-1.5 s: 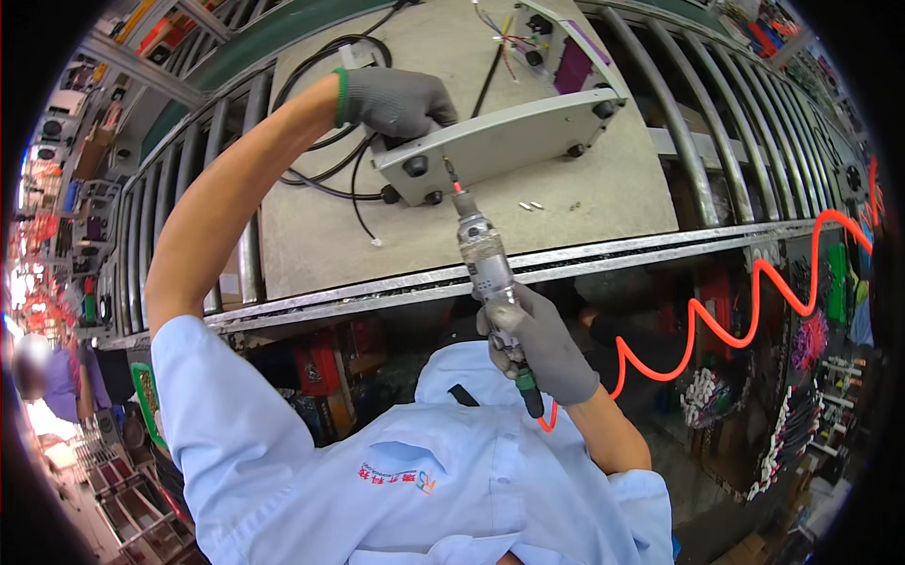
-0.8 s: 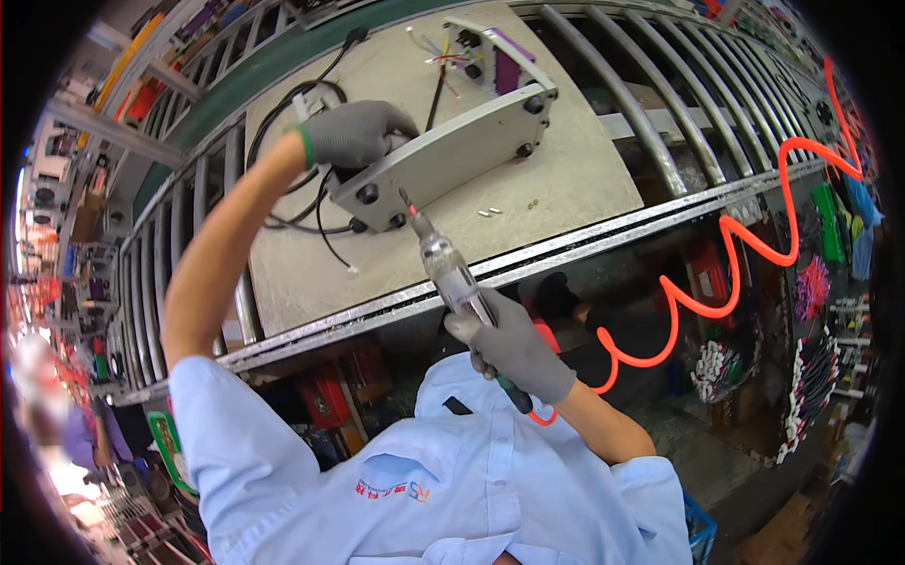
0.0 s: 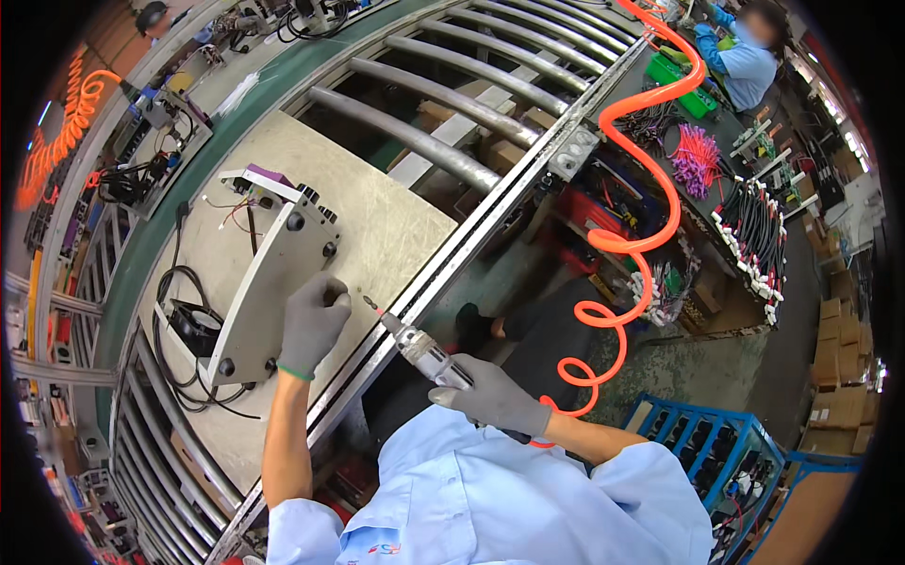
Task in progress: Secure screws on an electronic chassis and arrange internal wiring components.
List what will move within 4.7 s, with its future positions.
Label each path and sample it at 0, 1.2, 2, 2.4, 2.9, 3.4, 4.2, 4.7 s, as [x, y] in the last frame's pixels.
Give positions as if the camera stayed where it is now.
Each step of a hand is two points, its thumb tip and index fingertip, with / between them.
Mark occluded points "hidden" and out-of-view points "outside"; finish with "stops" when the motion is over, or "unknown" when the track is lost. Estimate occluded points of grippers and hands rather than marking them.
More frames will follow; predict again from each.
pneumatic screwdriver: [438, 366] [420, 365] [394, 311] [383, 319] [378, 352] [378, 353] [454, 349] [392, 390]
gray metal chassis with fan: [259, 282] [259, 282] [259, 282] [278, 281] [273, 306] [282, 300] [260, 292] [260, 292]
left hand: [344, 296]/[343, 296] [338, 332]/[343, 332] [254, 252]/[258, 246] [298, 251]/[308, 247] [277, 266]/[289, 264] [302, 272]/[314, 270] [359, 289]/[357, 286] [303, 319]/[308, 313]
right hand: [434, 396]/[442, 382] [431, 400]/[436, 374] [393, 338]/[406, 327] [382, 347]/[390, 334] [374, 381]/[386, 377] [373, 379]/[382, 371] [452, 382]/[459, 368] [401, 429]/[407, 403]

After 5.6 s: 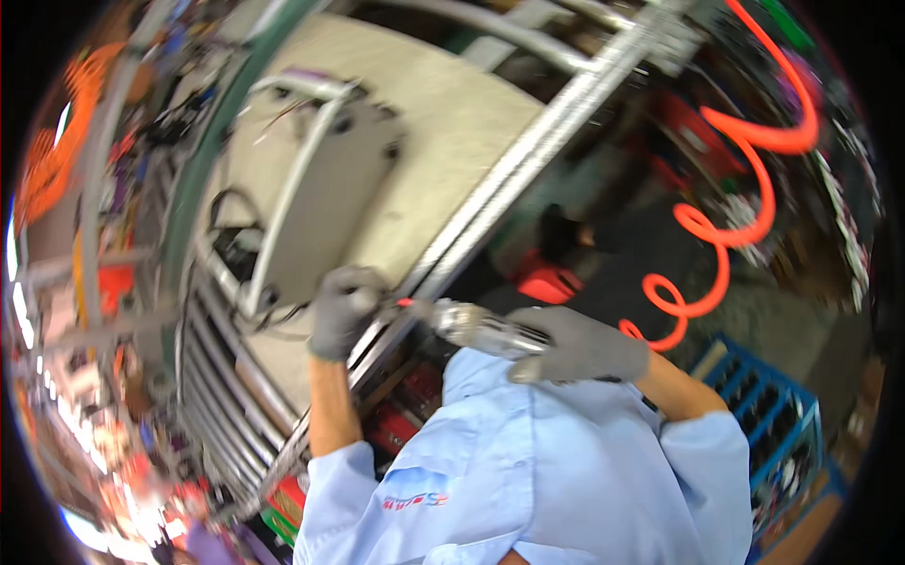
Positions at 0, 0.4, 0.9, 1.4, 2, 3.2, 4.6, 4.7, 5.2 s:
pneumatic screwdriver: [498, 335] [488, 297] [448, 299] [392, 318] [380, 321] [382, 324] [386, 324] [404, 325] [686, 135]
gray metal chassis with fan: [311, 198] [311, 198] [311, 198] [322, 199] [333, 195] [333, 200] [333, 206] [329, 205] [303, 188]
left hand: [372, 291]/[378, 289] [396, 239]/[395, 230] [357, 275]/[359, 260] [304, 208]/[307, 203] [337, 199]/[345, 200] [335, 200]/[342, 208] [333, 211]/[335, 219] [322, 202]/[319, 210] [294, 209]/[269, 209]
right hand: [510, 379]/[507, 351] [501, 340]/[510, 307] [463, 333]/[475, 309] [410, 342]/[425, 324] [404, 340]/[419, 341] [402, 346]/[415, 347] [407, 351]/[417, 344] [441, 360]/[443, 336] [679, 138]/[709, 134]

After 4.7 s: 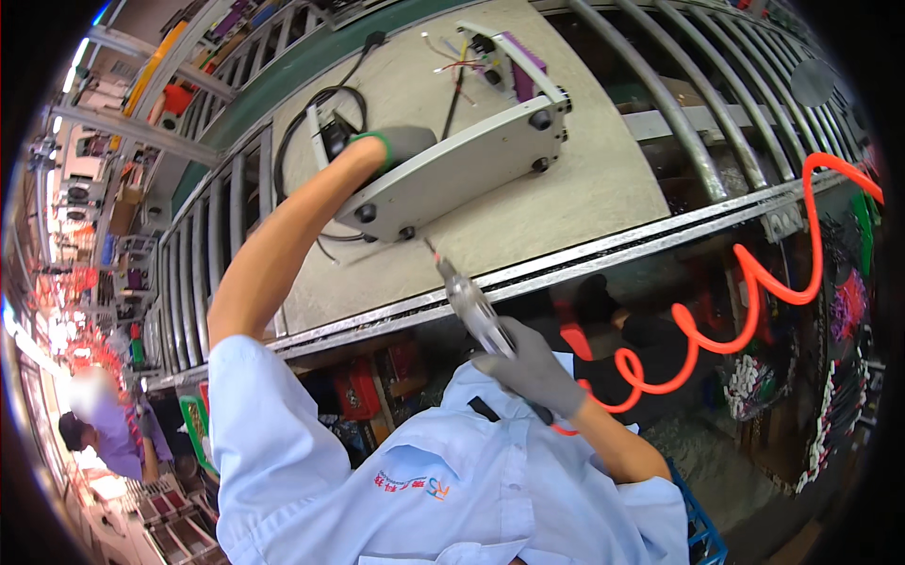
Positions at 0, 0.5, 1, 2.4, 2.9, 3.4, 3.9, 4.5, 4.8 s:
pneumatic screwdriver: [478, 314] [757, 298] [779, 224] [786, 256] stops
gray metal chassis with fan: [452, 162] [450, 133] [433, 189] [445, 185] stops
left hand: [451, 155]/[435, 159] [431, 145]/[410, 129] [468, 240]/[463, 231] [415, 303]/[408, 283] [435, 340]/[422, 317] [415, 313]/[392, 288] [384, 231]/[372, 219] [389, 243]/[381, 212] [425, 226]/[412, 193]
right hand: [482, 361]/[488, 340] [749, 296]/[768, 305] [779, 253]/[780, 253] [567, 206]/[578, 174] [552, 254]/[564, 220] [683, 421]/[698, 417] outside outside outside

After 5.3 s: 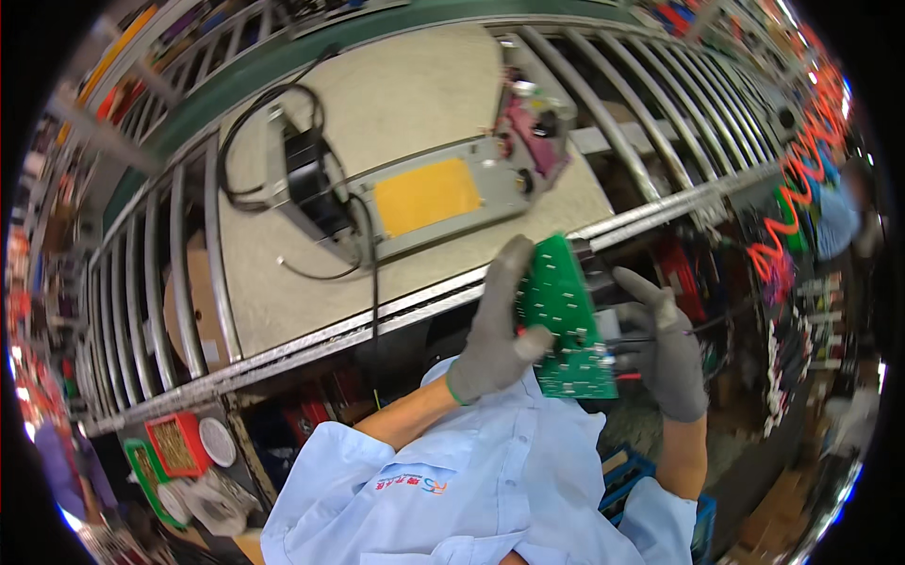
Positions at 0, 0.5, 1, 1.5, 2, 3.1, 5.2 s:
green circuit board with heatsinks and wires: [568, 318] [389, 286] [424, 216] [403, 234] [412, 268] [422, 173] [412, 184]
left hand: [543, 325]/[526, 243] [438, 245]/[469, 230] [408, 254]/[446, 242] [385, 273]/[425, 240] [381, 286]/[467, 277] [332, 304]/[331, 290] [422, 225]/[427, 230]
right hand: [670, 298]/[624, 282] [454, 252]/[439, 205] [457, 233]/[451, 191] [467, 224]/[453, 196] [457, 279]/[424, 264] [430, 196]/[408, 169] [455, 198]/[463, 201]

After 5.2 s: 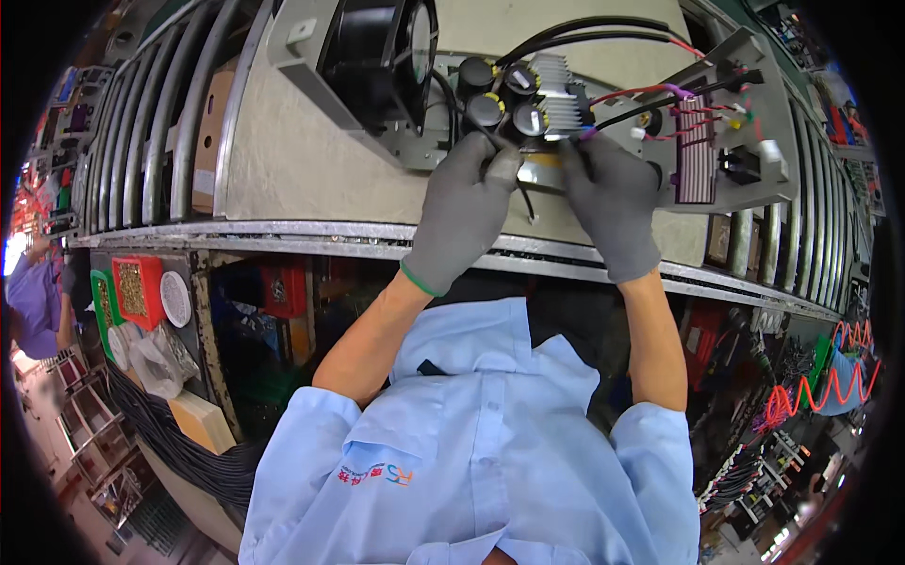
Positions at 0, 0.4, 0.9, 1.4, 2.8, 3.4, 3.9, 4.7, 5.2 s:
green circuit board with heatsinks and wires: [526, 102] [527, 107] [527, 107] [527, 107] [527, 107] [527, 107] [527, 102] [535, 101] [583, 43]
left hand: [509, 154]/[509, 160] [515, 143]/[519, 157] [528, 158]/[526, 147] [574, 223]/[570, 233] [557, 209]/[560, 186] [558, 216]/[562, 188] [501, 211]/[484, 153] [503, 209]/[489, 170] [526, 201]/[494, 149]
right hand: [565, 145]/[572, 153] [549, 204]/[557, 197] [574, 213]/[564, 206] [588, 210]/[588, 202] [603, 156]/[601, 141] [601, 159]/[594, 144] [563, 114]/[534, 49] [527, 131]/[508, 65] [571, 74]/[557, 7]

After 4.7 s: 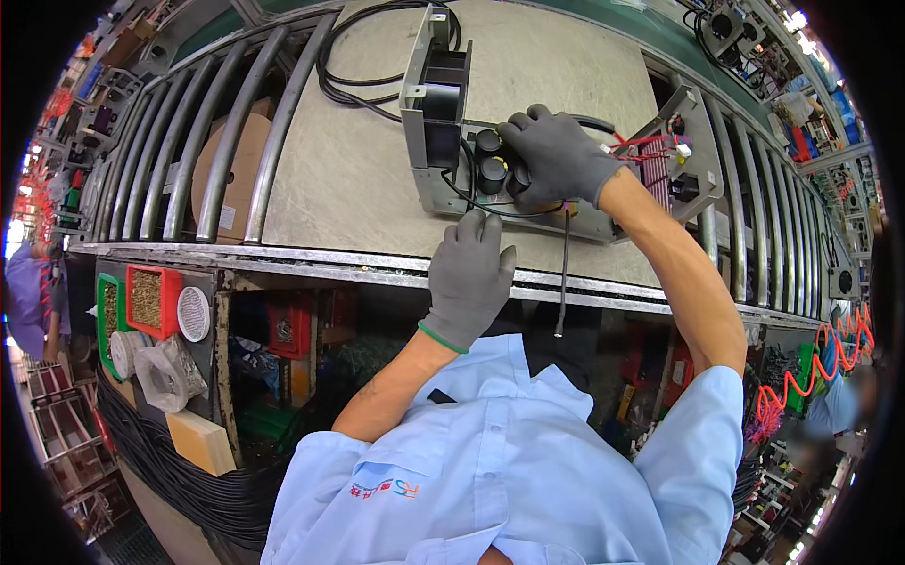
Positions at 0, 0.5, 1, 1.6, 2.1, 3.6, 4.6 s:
green circuit board with heatsinks and wires: [530, 162] [568, 115] [545, 140] [533, 160] stops
left hand: [506, 249]/[495, 217] [526, 239]/[502, 197] [533, 232]/[519, 216] [471, 226]/[418, 183] [480, 215]/[414, 174] [461, 233]/[468, 192] [471, 222]/[474, 182]
right hand: [524, 187]/[509, 133] [558, 139]/[550, 88] [534, 172]/[534, 118] [529, 188]/[529, 133] [531, 184]/[530, 137] [530, 182]/[526, 134] [529, 188]/[522, 130]

